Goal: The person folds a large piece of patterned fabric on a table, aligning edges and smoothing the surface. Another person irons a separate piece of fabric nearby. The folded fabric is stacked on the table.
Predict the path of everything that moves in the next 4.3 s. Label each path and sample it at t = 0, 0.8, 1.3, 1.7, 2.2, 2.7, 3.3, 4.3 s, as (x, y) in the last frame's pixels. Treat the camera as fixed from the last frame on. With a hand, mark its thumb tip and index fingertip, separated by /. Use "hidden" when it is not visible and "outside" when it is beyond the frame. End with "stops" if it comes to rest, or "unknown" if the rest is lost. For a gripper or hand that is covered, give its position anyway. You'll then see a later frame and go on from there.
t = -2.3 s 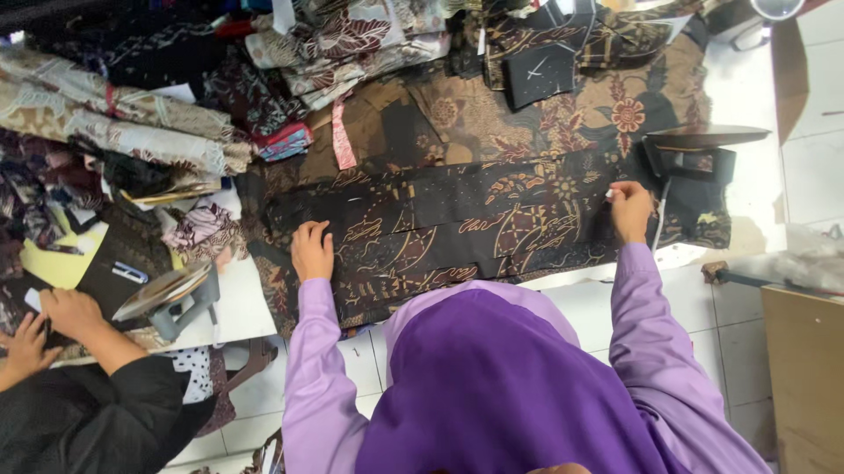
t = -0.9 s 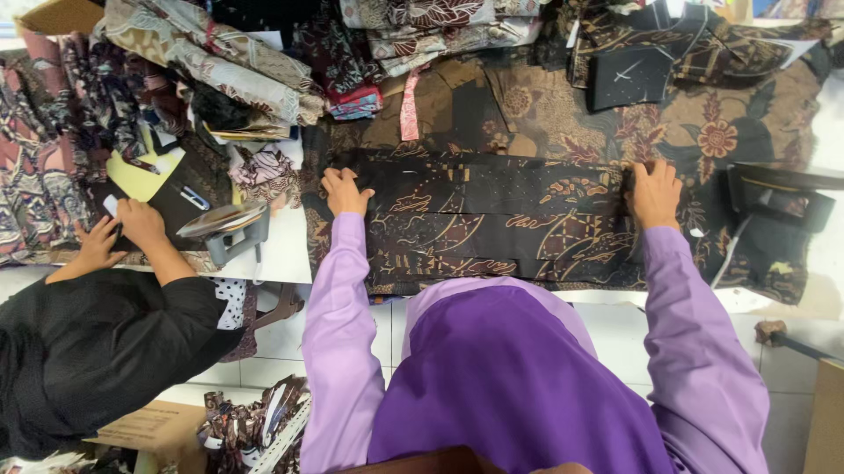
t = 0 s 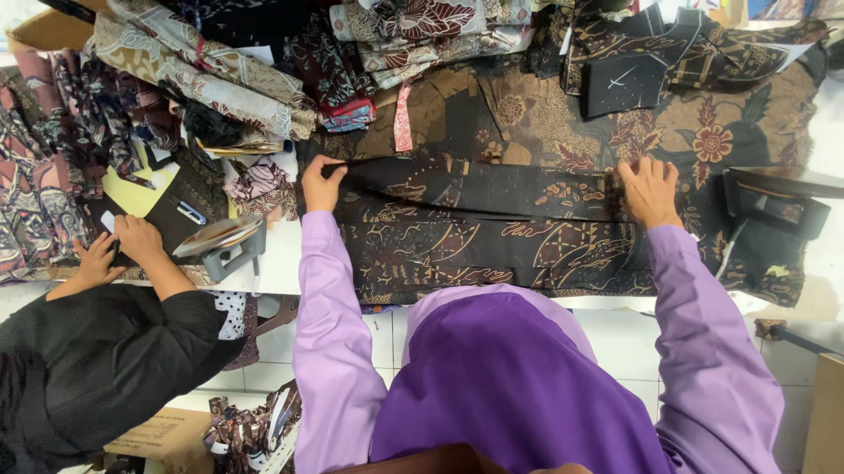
dark batik fabric strip with floral and dot pattern: (477, 187) (495, 164) (504, 101) (498, 91) stops
dark batik fabric strip with floral and dot pattern: hidden (495, 201) (495, 201) (495, 201) (495, 201) (495, 201) (490, 202) (492, 160)
left hand: (344, 168)/(337, 164) (343, 125)/(334, 122) (343, 89)/(330, 79) (384, 131)/(379, 110) (393, 256)/(369, 237) (359, 243)/(330, 223) (364, 209)/(367, 182) (383, 266)/(384, 224)
right hand: (628, 188)/(623, 170) (641, 189)/(646, 173) (669, 91)/(681, 78) (650, 145)/(660, 123) (590, 259)/(597, 231) (588, 238)/(598, 214) (607, 220)/(606, 183) (595, 274)/(597, 229)

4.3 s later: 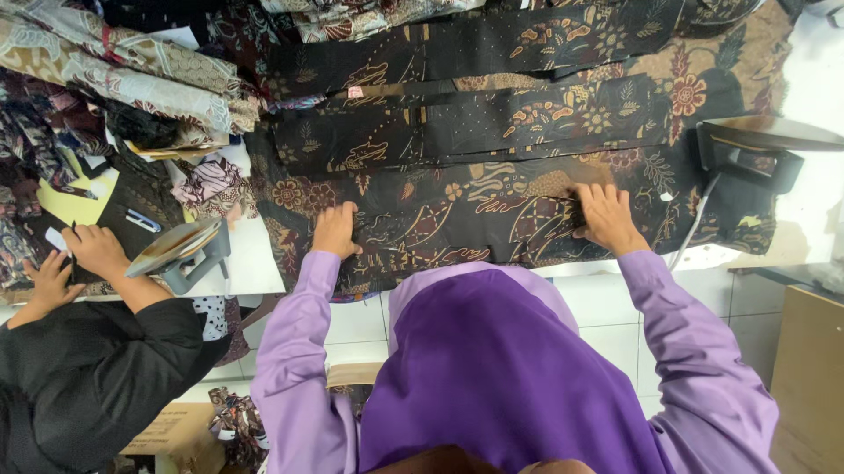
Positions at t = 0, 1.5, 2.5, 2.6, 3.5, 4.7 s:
dark batik fabric strip with lattice pattern: (477, 225) (455, 179) (465, 182) (464, 189) (482, 191) (482, 191)
dark batik fabric strip with lattice pattern: (477, 255) (458, 218) (464, 224) (464, 224) (483, 250) (488, 243)
left hand: (361, 253)/(355, 210) (349, 194)/(344, 177) (337, 229)/(336, 227) (346, 243)/(349, 238) (347, 270)/(344, 262) (306, 160)/(275, 147)
right hand: (577, 237)/(576, 191) (475, 185)/(475, 155) (548, 182)/(544, 155) (543, 188)/(537, 153) (623, 239)/(634, 222) (586, 155)/(593, 143)

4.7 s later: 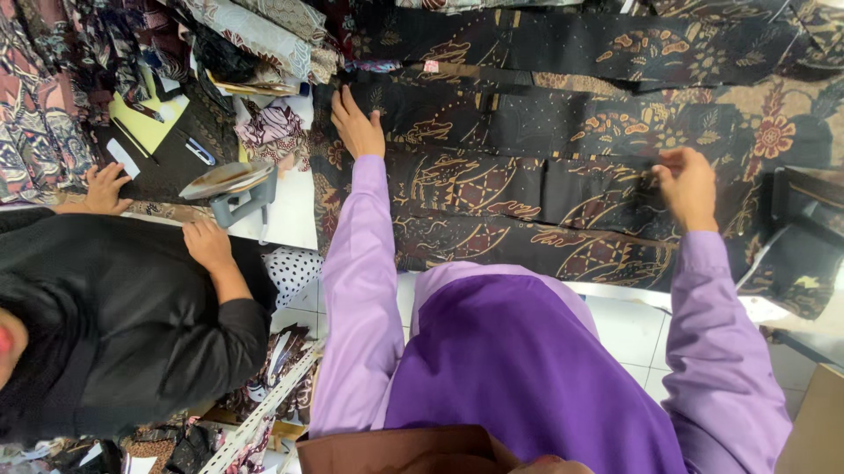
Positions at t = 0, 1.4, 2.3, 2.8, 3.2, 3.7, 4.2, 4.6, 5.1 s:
dark batik fabric strip with floral and dot pattern: (530, 121) (518, 114) (505, 125) (576, 36) (581, 31) (580, 31) (575, 37) stops
left hand: (375, 113)/(351, 92) (385, 188)/(389, 177) (357, 129)/(342, 117) (386, 27)/(373, 3) (389, 15)/outside (387, 17)/outside (434, 81)/(432, 56) (490, 152)/(492, 127) (488, 156)/(490, 130)
right hand: (658, 169)/(668, 158) (536, 126)/(528, 92) (633, 131)/(646, 113) (772, 62)/(787, 55) (788, 45)/(784, 40) (797, 56)/(800, 40) (705, 79)/(702, 63) (595, 118)/(601, 88) (597, 122)/(600, 97)

